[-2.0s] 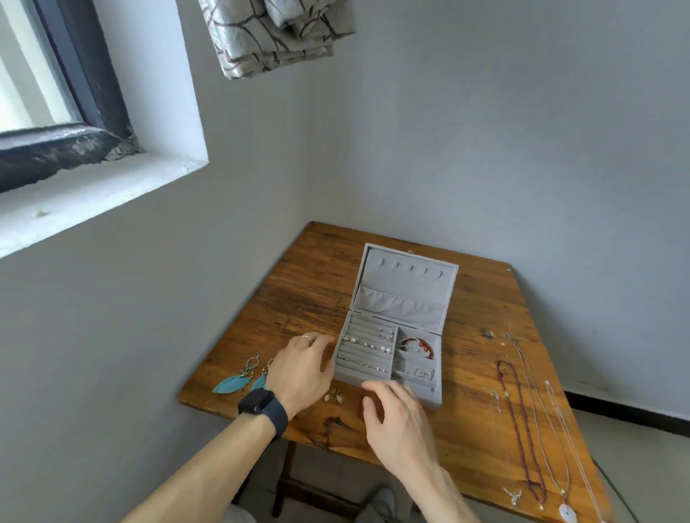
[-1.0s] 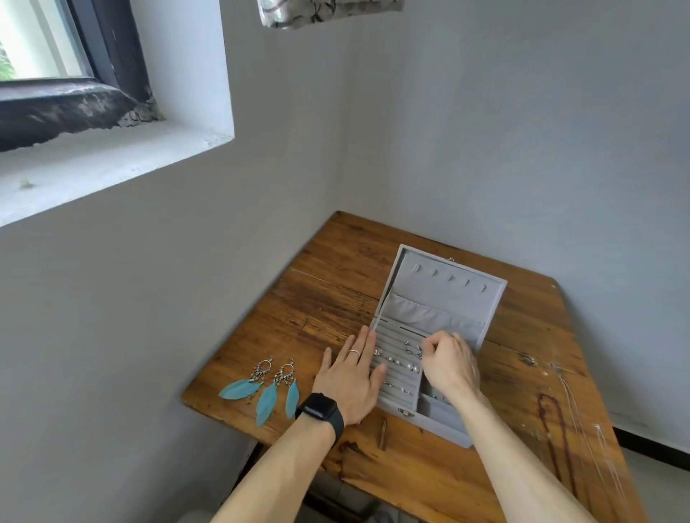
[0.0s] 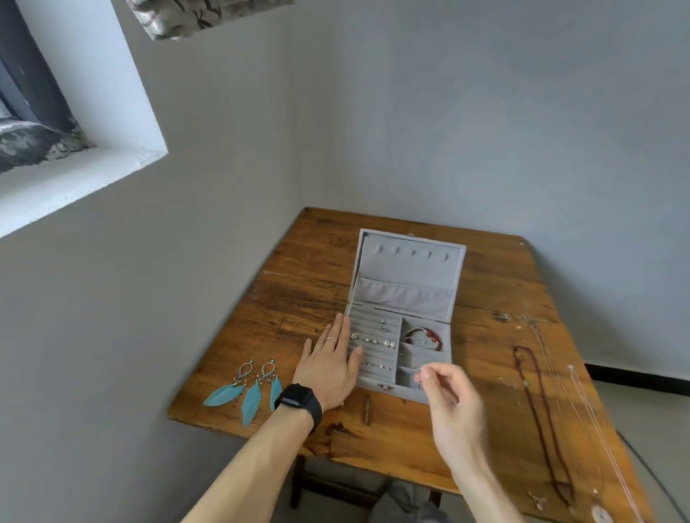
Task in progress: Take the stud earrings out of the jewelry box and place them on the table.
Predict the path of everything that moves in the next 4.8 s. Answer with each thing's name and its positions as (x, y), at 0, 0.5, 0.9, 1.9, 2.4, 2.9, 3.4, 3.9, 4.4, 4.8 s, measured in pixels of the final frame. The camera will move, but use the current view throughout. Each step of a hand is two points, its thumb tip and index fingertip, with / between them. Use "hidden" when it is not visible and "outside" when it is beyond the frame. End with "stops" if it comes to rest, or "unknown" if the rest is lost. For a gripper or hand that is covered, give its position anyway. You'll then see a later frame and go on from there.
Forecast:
silver drop earring: (419, 373) hidden hidden (369, 421) (371, 406) (378, 404) stops
silver drop earring: (383, 327) hidden hidden (336, 426) (339, 426) hidden hidden hidden (364, 406) (364, 406)
left hand: (358, 344)/(347, 313) (391, 320)/(385, 312) (376, 317)/(379, 319) (331, 410)/(332, 413) (333, 411)/(334, 410) (338, 411)/(337, 410) (367, 390)/(366, 391) (364, 386)/(361, 385) (354, 342)/(357, 328) (358, 335)/(355, 330)
right hand: (424, 370)/(420, 371) (430, 419)/(430, 422) (434, 420)/(431, 426) (372, 405)/(370, 411) (378, 394)/(378, 398) (413, 441)/(415, 428) (421, 454)/(419, 425) (422, 457)/(419, 427) (411, 459)/(417, 425) (413, 457)/(420, 423)

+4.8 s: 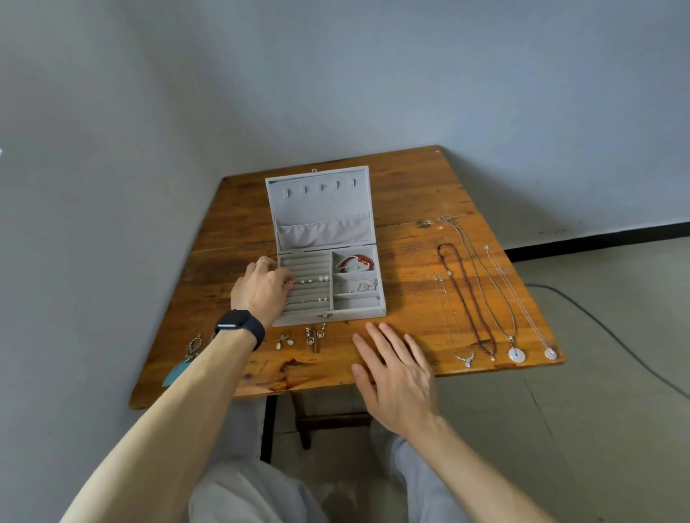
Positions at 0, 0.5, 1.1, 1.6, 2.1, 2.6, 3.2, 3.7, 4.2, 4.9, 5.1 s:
crystal flower stud earring: (289, 283) (289, 283) hidden hidden (363, 333) (351, 333) stops
small silver stud earring: (309, 280) (309, 280) (309, 280) (309, 280) (309, 280) (309, 280) (309, 280) (309, 280) (309, 280) (335, 301) (344, 308)
left hand: (289, 279)/(287, 275) (260, 332)/(257, 331) (269, 345)/(266, 345) (265, 346)/(264, 345) (268, 343)/(266, 337) (326, 331)/(324, 324) (336, 329)/(332, 320) (338, 329)/(337, 319) (324, 338)/(320, 325) (281, 347)/(265, 326) (281, 350)/(267, 331)
right hand: (359, 362)/(361, 333) (361, 364)/(361, 336) (285, 283)/(291, 268) (281, 279)/(283, 274) (356, 340)/(355, 333) (349, 338)/(350, 330) (347, 335)/(352, 323) (350, 336)/(351, 322) (359, 337)/(352, 322) (307, 279)/(310, 270) (305, 281)/(307, 275)

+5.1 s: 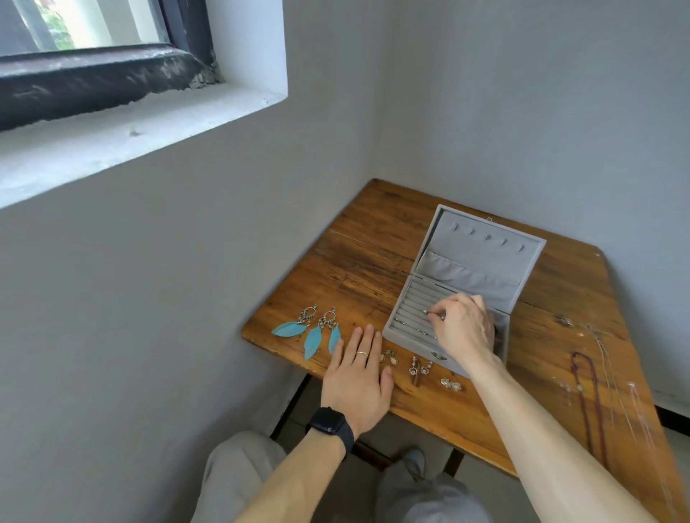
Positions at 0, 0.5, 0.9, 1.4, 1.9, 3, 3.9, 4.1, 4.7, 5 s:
small silver stud earring: (463, 361) (484, 394) (483, 395) (482, 397) (481, 399) (488, 403) stops
small silver stud earring: (425, 312) (425, 312) (435, 317) (448, 324) (478, 394) (485, 403) stops
pearl stud earring: (449, 321) (449, 321) (449, 321) (449, 321) (449, 321) (449, 321) (449, 321) (451, 320) (489, 383) (509, 425)
left hand: (387, 364)/(375, 338) (395, 355)/(384, 317) (428, 307)/(427, 302) (450, 321)/(445, 321) (480, 388)/(477, 382) (490, 396)/(486, 384) (397, 373)/(374, 332) (396, 371)/(374, 331) (392, 371)/(370, 331) (392, 347)/(377, 314)
right hand: (431, 313)/(433, 309) (480, 401)/(484, 400) (472, 410)/(475, 408) (477, 407)/(483, 404) (483, 406)/(488, 402) (493, 411)/(494, 400) (463, 336)/(466, 322) (454, 319)/(457, 311) (487, 389)/(488, 383) (504, 434)/(512, 423)

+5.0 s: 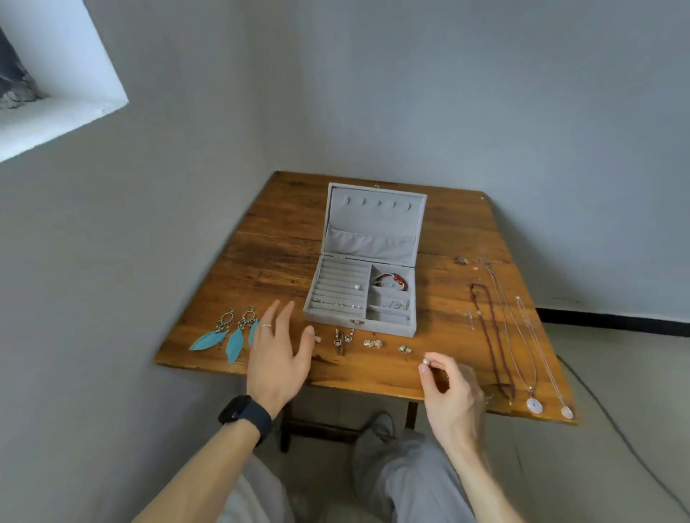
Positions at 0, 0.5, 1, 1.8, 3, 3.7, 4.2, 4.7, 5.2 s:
pearl stud earring: (426, 362) (424, 365) (426, 365) (317, 362) stops
pearl stud earring: (357, 287) (359, 287) (348, 298) (305, 356) (302, 361) stops
tiny stud earring: (320, 303) (320, 303) (320, 303) (320, 303) (320, 303) (320, 303) (335, 322) (350, 343) (367, 366)
left hand: (310, 325)/(291, 299) (358, 283)/(358, 280) (349, 298)/(348, 294) (300, 356)/(300, 348) (301, 359)/(300, 351) (290, 359)/(293, 343) (299, 374)/(293, 345) (298, 377)/(292, 347) (310, 303)/(314, 289)
right hand: (424, 371)/(427, 360) (423, 374)/(429, 362) (425, 372)/(429, 360) (316, 369)/(318, 359) (311, 364)/(314, 355) (312, 370)/(313, 355) (322, 299)/(326, 288) (325, 300)/(328, 296) (364, 373)/(367, 365)

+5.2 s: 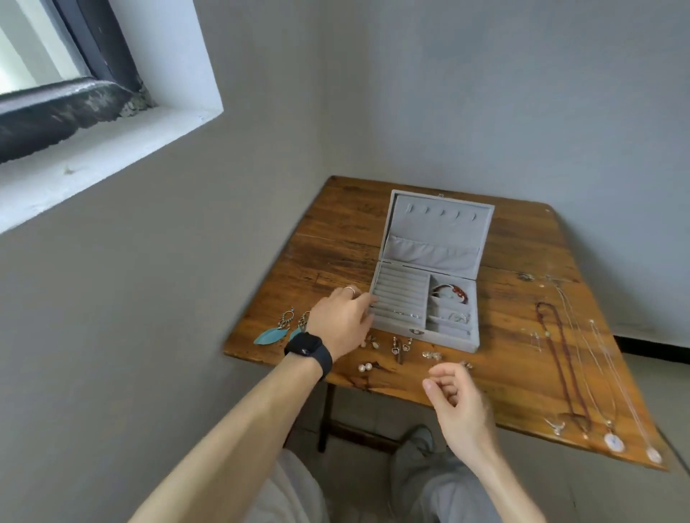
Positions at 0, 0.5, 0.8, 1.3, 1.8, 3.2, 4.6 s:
tiny stud earring: (428, 377) (422, 376) (413, 377) (403, 376) stops
tiny stud earring: hidden hidden (378, 299) (392, 373) stops
tiny silver stud earring: (398, 314) (398, 314) (398, 314) (398, 314) (398, 314) hidden (446, 378)
left hand: (371, 309)/(375, 294) (369, 294)/(372, 293) (374, 296)/(373, 294) (391, 372)/(390, 371) (395, 372)/(392, 369) (351, 370)/(347, 342) (393, 302)/(397, 297)
right hand: (424, 384)/(429, 376) (420, 381)/(422, 371) (414, 384)/(410, 377) (401, 379)/(400, 369) (406, 381)/(406, 376) (407, 308)/(409, 298) (443, 382)/(441, 372)

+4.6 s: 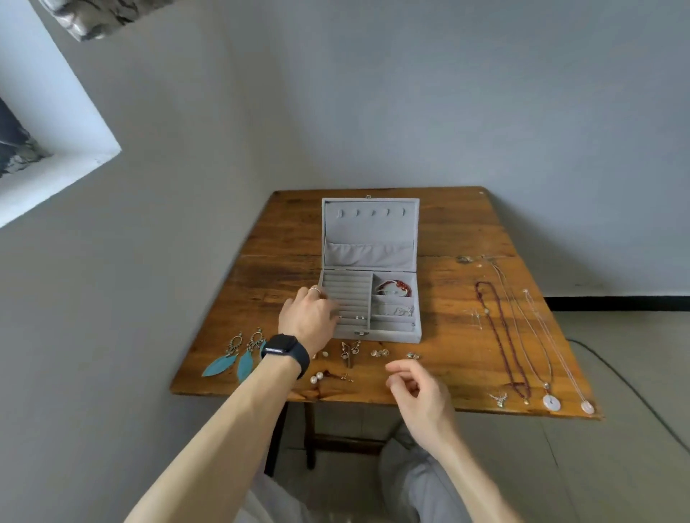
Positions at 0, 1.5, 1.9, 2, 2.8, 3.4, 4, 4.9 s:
tiny silver stud earring: (337, 314) (373, 379) stops
small crystal stud earring: (363, 318) (363, 318) (363, 318) (363, 318) (363, 318) (363, 318) (362, 316) (427, 374)
left hand: (336, 308)/(340, 302) (373, 373)/(370, 368) (325, 385)/(303, 349) (328, 391)/(302, 352) (326, 393)/(301, 355) (327, 393)/(301, 356) (324, 391)/(301, 356) (332, 340)/(319, 319)
right hand: (390, 378)/(385, 368) (395, 377)/(385, 372) (388, 383)/(386, 375) (388, 383)/(384, 377) (384, 386)/(379, 380) (380, 382)/(379, 374) (362, 313)/(365, 307) (427, 381)/(428, 373)

